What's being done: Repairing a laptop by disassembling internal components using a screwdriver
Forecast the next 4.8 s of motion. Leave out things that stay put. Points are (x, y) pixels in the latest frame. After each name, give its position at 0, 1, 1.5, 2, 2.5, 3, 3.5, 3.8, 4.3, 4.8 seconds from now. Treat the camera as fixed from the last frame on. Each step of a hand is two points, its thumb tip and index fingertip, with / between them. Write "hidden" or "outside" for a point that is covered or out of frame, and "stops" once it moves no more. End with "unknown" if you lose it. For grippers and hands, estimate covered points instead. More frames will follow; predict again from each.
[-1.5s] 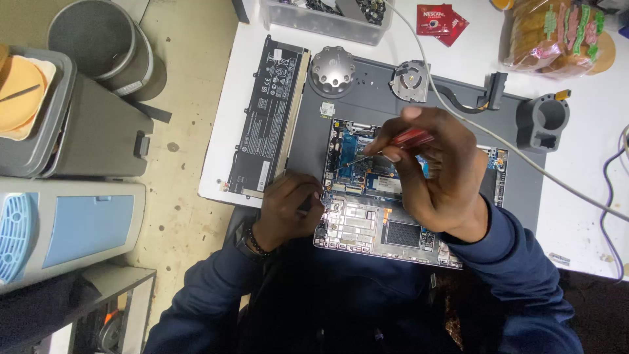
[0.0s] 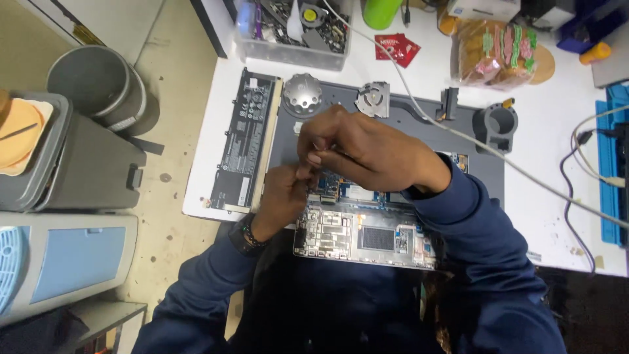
red-handled screwdriver: (314, 155) (314, 141) (312, 145) (314, 142) (328, 149) (326, 139) (325, 128) (335, 129) (354, 132) (369, 130)
left hand: (303, 178)/(309, 190) (300, 180)/(314, 184) (313, 172)/(326, 161) (317, 166)/(305, 163) (323, 166)/(330, 151) (326, 164)/(315, 151) (326, 166)/(319, 151) (334, 169)/(321, 145) (312, 188)/(312, 173) (313, 188)/(315, 175)
right hand: (316, 155)/(326, 156) (307, 151)/(317, 129) (327, 133)/(297, 141) (322, 174)/(305, 117) (344, 136)/(312, 114) (321, 155)/(325, 125) (320, 150)/(325, 91) (330, 142)/(328, 92) (355, 131)/(359, 77) (367, 131)/(380, 80)

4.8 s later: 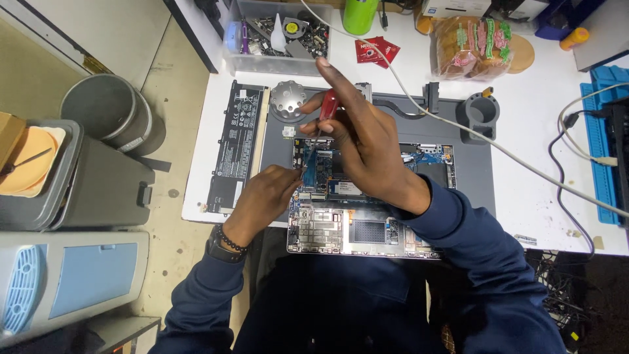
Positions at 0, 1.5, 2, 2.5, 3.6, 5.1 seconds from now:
red-handled screwdriver: (325, 116) hidden hidden (525, 311) (314, 117) (262, 138)
left hand: (300, 184)/(302, 172) (448, 135)/(479, 124) (459, 136)/(477, 133) (435, 147)/(459, 142) (284, 202)/(277, 183) (281, 198)/(277, 185)

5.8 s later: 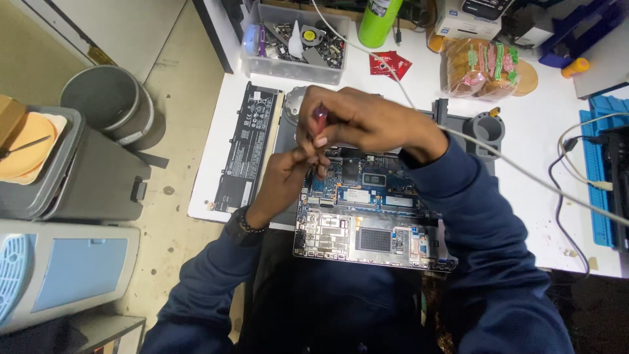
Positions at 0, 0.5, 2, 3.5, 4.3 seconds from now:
red-handled screwdriver: (317, 128) (329, 118) (336, 121) (497, 337) (535, 330)
left hand: (317, 153)/(321, 170) (313, 158)/(327, 163) (323, 158)/(326, 149) (428, 166)/(433, 178) (478, 142)/(490, 148)
right hand: (316, 136)/(311, 129) (314, 121)/(327, 103) (311, 127)/(327, 59) outside outside

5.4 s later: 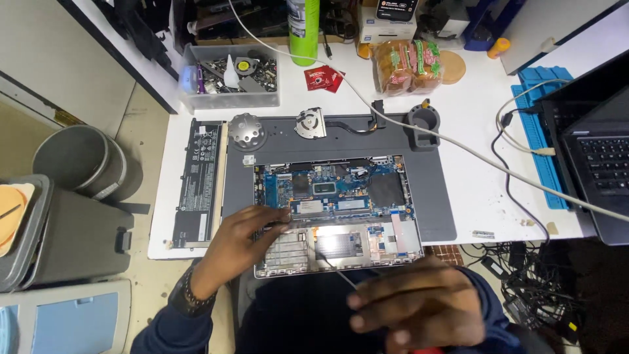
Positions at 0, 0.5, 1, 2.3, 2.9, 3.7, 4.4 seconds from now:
red-handled screwdriver: (369, 300) (322, 192) (253, 134) (257, 139) (241, 157) (236, 143) (236, 154)
left hand: (287, 233)/(289, 216) (274, 217)/(258, 190) (259, 209)/(255, 197) stops
right hand: (396, 348)/(402, 340) (323, 195)/(319, 193) (246, 135)/(248, 120) (247, 144)/(247, 124) (232, 163)/(222, 137) (235, 149)/(218, 109) (236, 159)/(218, 127)

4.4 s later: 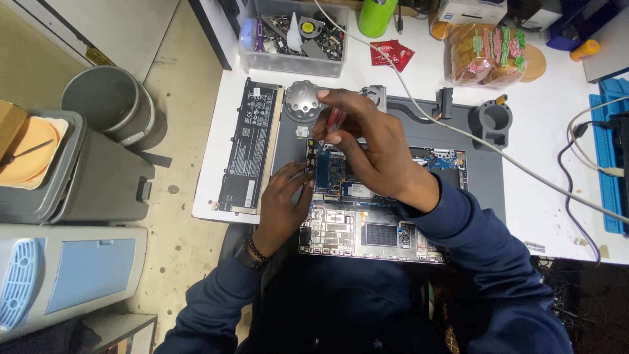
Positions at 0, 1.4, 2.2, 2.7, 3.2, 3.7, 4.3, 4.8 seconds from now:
red-handled screwdriver: (333, 125) (342, 111) (343, 112) (340, 113) (346, 111) (328, 110) (330, 115) (318, 121)
left hand: (312, 182)/(312, 173) (312, 185)/(307, 169) (312, 185)/(307, 169) (311, 185)/(307, 170) (311, 185)/(307, 169) (312, 185)/(309, 169) (325, 152)/(331, 146) (316, 149)/(324, 141)
right hand: (330, 130)/(322, 92) (345, 114)/(343, 83) (346, 114)/(344, 85) (329, 113)/(343, 88) (331, 111)/(348, 88) (315, 111)/(322, 97) (323, 124)/(330, 112) (324, 145)/(301, 97)

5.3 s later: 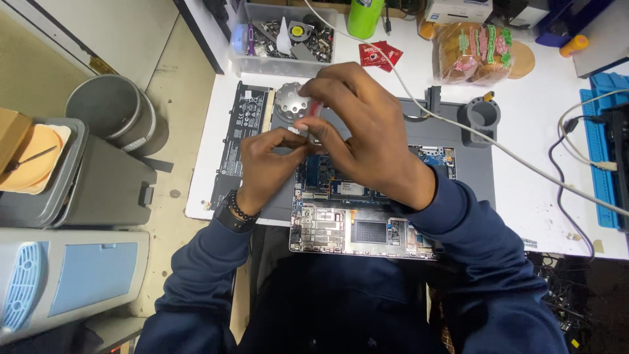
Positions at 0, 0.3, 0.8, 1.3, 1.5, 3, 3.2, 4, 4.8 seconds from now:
red-handled screwdriver: (312, 116) (317, 106) (322, 105) (310, 107) (311, 104) (495, 313) (442, 323) (534, 319) outside
left hand: (316, 145)/(307, 144) (311, 145)/(314, 124) (319, 142)/(309, 128) (310, 143)/(303, 129) (313, 145)/(300, 119) (431, 171)/(438, 165) (471, 141)/(469, 138) (460, 134)/(466, 140) (342, 188)/(344, 180)
right hand: (305, 117)/(304, 89) (313, 101)/(297, 64) (299, 107)/(316, 73) (295, 115)/(307, 69) (297, 113)/(305, 85) outside/(578, 353) (568, 322)/(580, 323) outside (625, 315)/(605, 290)

